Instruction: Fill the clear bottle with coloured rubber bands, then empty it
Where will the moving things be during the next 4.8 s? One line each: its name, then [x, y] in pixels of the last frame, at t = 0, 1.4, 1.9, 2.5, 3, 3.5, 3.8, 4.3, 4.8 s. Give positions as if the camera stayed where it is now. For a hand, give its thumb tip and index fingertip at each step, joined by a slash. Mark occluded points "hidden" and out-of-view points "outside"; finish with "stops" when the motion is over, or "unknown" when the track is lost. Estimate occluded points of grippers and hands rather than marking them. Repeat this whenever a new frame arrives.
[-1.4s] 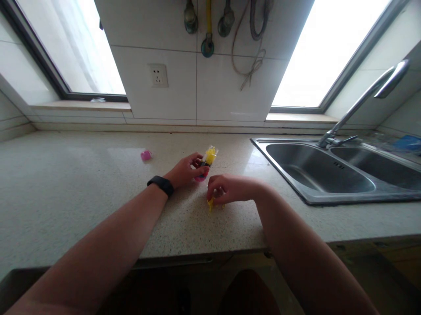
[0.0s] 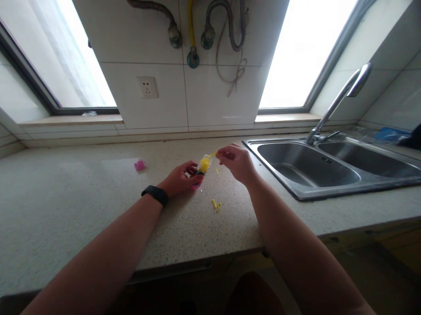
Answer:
bunch of yellow rubber bands: [216, 206] [216, 206] [216, 206] [216, 206] [216, 206] [216, 206] [217, 203] [215, 192] [214, 184]
small yellow rubber band: [217, 171] [217, 171] [217, 171] [217, 171] [217, 171] [217, 171] [217, 171] [217, 171] [210, 185]
right hand: [217, 155]/[218, 155] [218, 160]/[211, 154] [219, 161]/[212, 152] [212, 169]/[204, 157] [217, 162]/[211, 149] [223, 206]/[210, 198] [219, 206]/[216, 202] [218, 194]/[215, 193] [217, 184]/[214, 184]

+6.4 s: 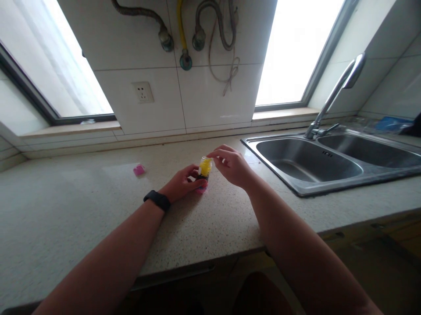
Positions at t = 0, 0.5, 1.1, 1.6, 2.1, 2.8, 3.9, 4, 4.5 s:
left hand: [207, 182]/[205, 173] [206, 182]/[205, 173] [208, 184]/[208, 173] [207, 181]/[206, 173] [201, 172]/[205, 170] stops
right hand: [216, 159]/[207, 159] [212, 167]/[206, 165] [210, 165]/[209, 175] [214, 157]/[208, 166] [213, 156]/[205, 152] [212, 153]/[208, 161] [208, 158]/[208, 168] [208, 158]/[208, 168] [214, 149]/[211, 152]

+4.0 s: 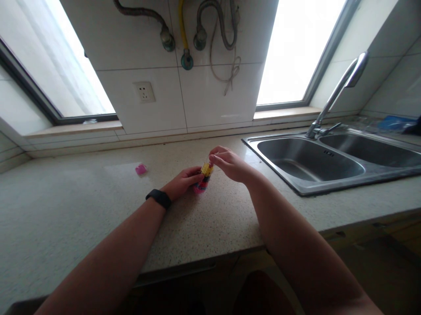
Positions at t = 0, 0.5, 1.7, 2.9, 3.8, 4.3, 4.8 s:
clear plastic bottle: [204, 178] [203, 173] [195, 162] [197, 162] [197, 163] [194, 167] [193, 168]
pink bottle cap: [140, 169] [140, 169] [140, 169] [140, 169] [150, 154] [176, 150] [179, 151]
left hand: [205, 176]/[210, 172] [204, 173]/[207, 170] [197, 166]/[199, 161] [142, 158]/[136, 150] [155, 155]/[153, 151] [176, 151]/[177, 146] [180, 154]/[181, 147]
right hand: [210, 157]/[209, 167] [215, 148]/[213, 152] [196, 175]/[197, 168] [198, 174]/[198, 168] [199, 176]/[199, 168] [198, 180]/[198, 171] [199, 180]/[198, 171]

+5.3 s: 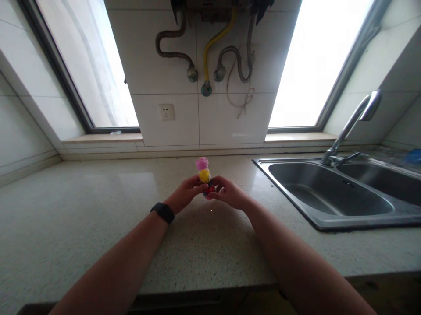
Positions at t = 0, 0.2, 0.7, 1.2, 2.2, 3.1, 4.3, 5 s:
clear plastic bottle: [207, 182] [208, 184] [217, 194] [217, 195] [215, 193] [215, 194] [216, 196] [212, 192]
pink bottle cap: [202, 164] [203, 166] [221, 178] [221, 181] [219, 178] [218, 179] [221, 185] [218, 182]
left hand: [208, 185]/[211, 179] [209, 188]/[213, 183] [218, 202]/[221, 191] [218, 203]/[220, 193] [215, 199]/[218, 190] [216, 201]/[218, 189] [216, 203]/[218, 192] [214, 199]/[215, 187]
right hand: [207, 196]/[209, 185] [214, 184]/[214, 181] [226, 177]/[218, 166] [226, 183]/[219, 172] [223, 181]/[218, 169] [223, 185]/[220, 162] [216, 194]/[218, 167] [220, 192]/[220, 161]

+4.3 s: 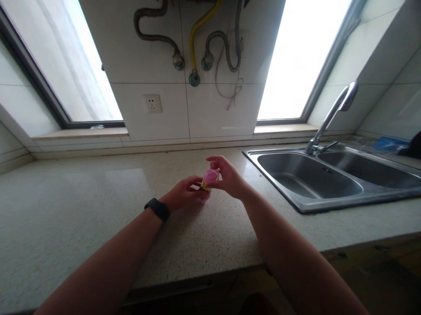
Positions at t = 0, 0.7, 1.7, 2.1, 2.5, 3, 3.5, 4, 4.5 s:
clear plastic bottle: [207, 188] [202, 185] [203, 184] [204, 187] [204, 184] [205, 187] [204, 183] [210, 179] [208, 180]
pink bottle cap: [210, 177] [207, 174] [208, 175] [207, 175] [207, 170] [207, 169] [207, 168] [213, 161] [211, 161]
right hand: [206, 186]/[207, 159] [210, 183]/[209, 153] [204, 181]/[208, 161] [211, 183]/[206, 159] [206, 179]/[205, 163] [209, 175]/[203, 160] [206, 173]/[205, 162] [214, 163]/[212, 156] [218, 164]/[212, 155]

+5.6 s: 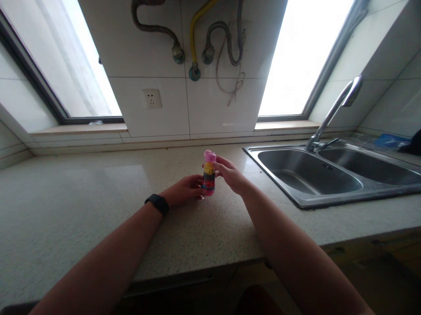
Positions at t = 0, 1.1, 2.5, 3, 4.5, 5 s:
clear plastic bottle: [209, 176] [208, 178] [210, 173] [212, 176] [241, 163] hidden
pink bottle cap: [210, 157] [210, 157] [212, 153] [209, 155] [243, 148] hidden
left hand: [208, 193]/[211, 183] [208, 196]/[211, 182] [202, 178]/[207, 181] [197, 173]/[206, 182] stops
right hand: [212, 163]/[206, 158] [209, 171]/[204, 164] [209, 174]/[208, 174] [210, 172]/[209, 175] [239, 163]/[239, 160] unknown

